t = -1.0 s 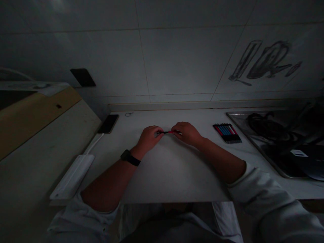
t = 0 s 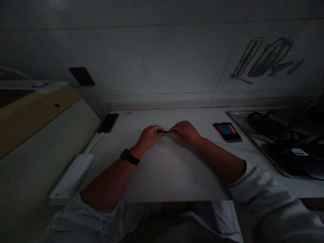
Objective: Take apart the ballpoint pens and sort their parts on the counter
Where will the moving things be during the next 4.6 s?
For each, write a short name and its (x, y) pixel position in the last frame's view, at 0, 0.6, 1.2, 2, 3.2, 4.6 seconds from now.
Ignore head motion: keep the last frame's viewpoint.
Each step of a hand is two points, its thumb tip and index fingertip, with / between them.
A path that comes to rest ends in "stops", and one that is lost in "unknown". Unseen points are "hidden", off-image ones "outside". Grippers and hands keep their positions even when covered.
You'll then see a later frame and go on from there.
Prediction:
red ballpoint pen: (169, 132) (167, 122) (167, 124) (167, 125) stops
left hand: (164, 133)/(164, 132) (157, 127)/(156, 125) (158, 127)/(158, 126) (158, 127)/(159, 126) (162, 132)/(161, 127) (161, 130)/(161, 131)
right hand: (171, 133)/(169, 133) (180, 119)/(180, 120) (176, 124)/(176, 121) (179, 122)/(176, 122) (178, 123)/(176, 123) (177, 124)/(176, 124)

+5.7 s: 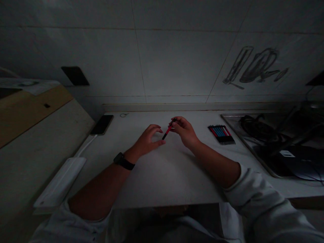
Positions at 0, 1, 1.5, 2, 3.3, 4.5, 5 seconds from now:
red ballpoint pen: (169, 130) (182, 122) (186, 120) (214, 119) (212, 132) (213, 135) (213, 135)
left hand: (164, 142)/(163, 134) (162, 139)/(162, 135) (162, 139)/(162, 135) (160, 139)/(160, 134) (159, 140)/(160, 134) (162, 153)/(166, 145) (148, 148)/(151, 137)
right hand: (172, 123)/(172, 120) (183, 114)/(185, 109) (188, 111)/(190, 106) (215, 113)/(217, 108) (208, 128)/(206, 126) (171, 150)/(167, 142) (180, 145)/(177, 136)

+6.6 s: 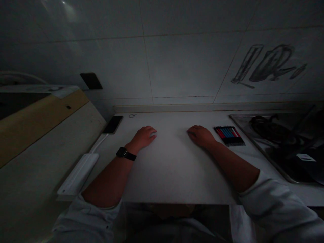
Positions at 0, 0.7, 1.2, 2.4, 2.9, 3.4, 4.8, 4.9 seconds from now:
bunch of ballpoint pens: (230, 136) (230, 136) (230, 136) hidden (194, 137) (182, 136) (174, 141) (173, 141)
left hand: (155, 136)/(157, 132) (148, 130)/(151, 125) (176, 183)/(181, 183) (170, 140)/(171, 135) (172, 142)/(173, 138) (174, 140)/(169, 128) (176, 143)/(177, 136) (176, 143)/(177, 137)

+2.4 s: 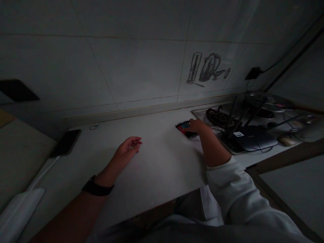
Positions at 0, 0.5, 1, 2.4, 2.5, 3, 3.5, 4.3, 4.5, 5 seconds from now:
bunch of ballpoint pens: hidden (163, 137) (150, 139) (142, 146) (141, 146) (140, 148) (142, 147) (147, 142) (151, 146) (150, 149)
left hand: (140, 145)/(141, 139) (142, 147)/(144, 142) (143, 145)/(138, 133) (144, 147)/(145, 139) (144, 147)/(146, 140) (144, 149)/(144, 142) (145, 149)/(145, 142) (136, 140)/(137, 136) (139, 144)/(137, 140) (138, 143)/(133, 133)

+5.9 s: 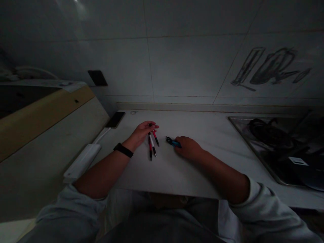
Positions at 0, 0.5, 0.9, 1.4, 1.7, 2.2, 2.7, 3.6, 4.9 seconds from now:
bunch of ballpoint pens: (174, 142) (171, 143) (166, 146) (167, 148) (172, 147) (173, 149) (175, 152) (174, 156) (169, 156)
left hand: (156, 127)/(155, 125) (148, 132)/(146, 130) (153, 139)/(153, 137) (165, 143)/(162, 137) (170, 144)/(166, 137) (174, 148)/(168, 135) (177, 155)/(174, 139) (177, 157)/(180, 142) (167, 148)/(166, 144)
right hand: (176, 148)/(175, 144) (173, 149)/(173, 144) (172, 142)/(174, 140) (176, 143)/(177, 141) (180, 139)/(180, 136) (173, 140)/(170, 135) (177, 144)/(175, 138) (181, 147)/(180, 142) (181, 155)/(180, 146)

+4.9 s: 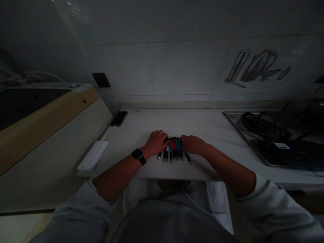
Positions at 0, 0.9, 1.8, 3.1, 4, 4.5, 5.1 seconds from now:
blue ballpoint pen: (186, 153) (182, 124) (170, 124) stops
left hand: (170, 142)/(168, 138) (163, 125)/(163, 120) (163, 126)/(163, 124) stops
right hand: (182, 148)/(181, 140) (183, 126)/(178, 124) (177, 125)/(176, 125) (177, 126)/(176, 125) stops

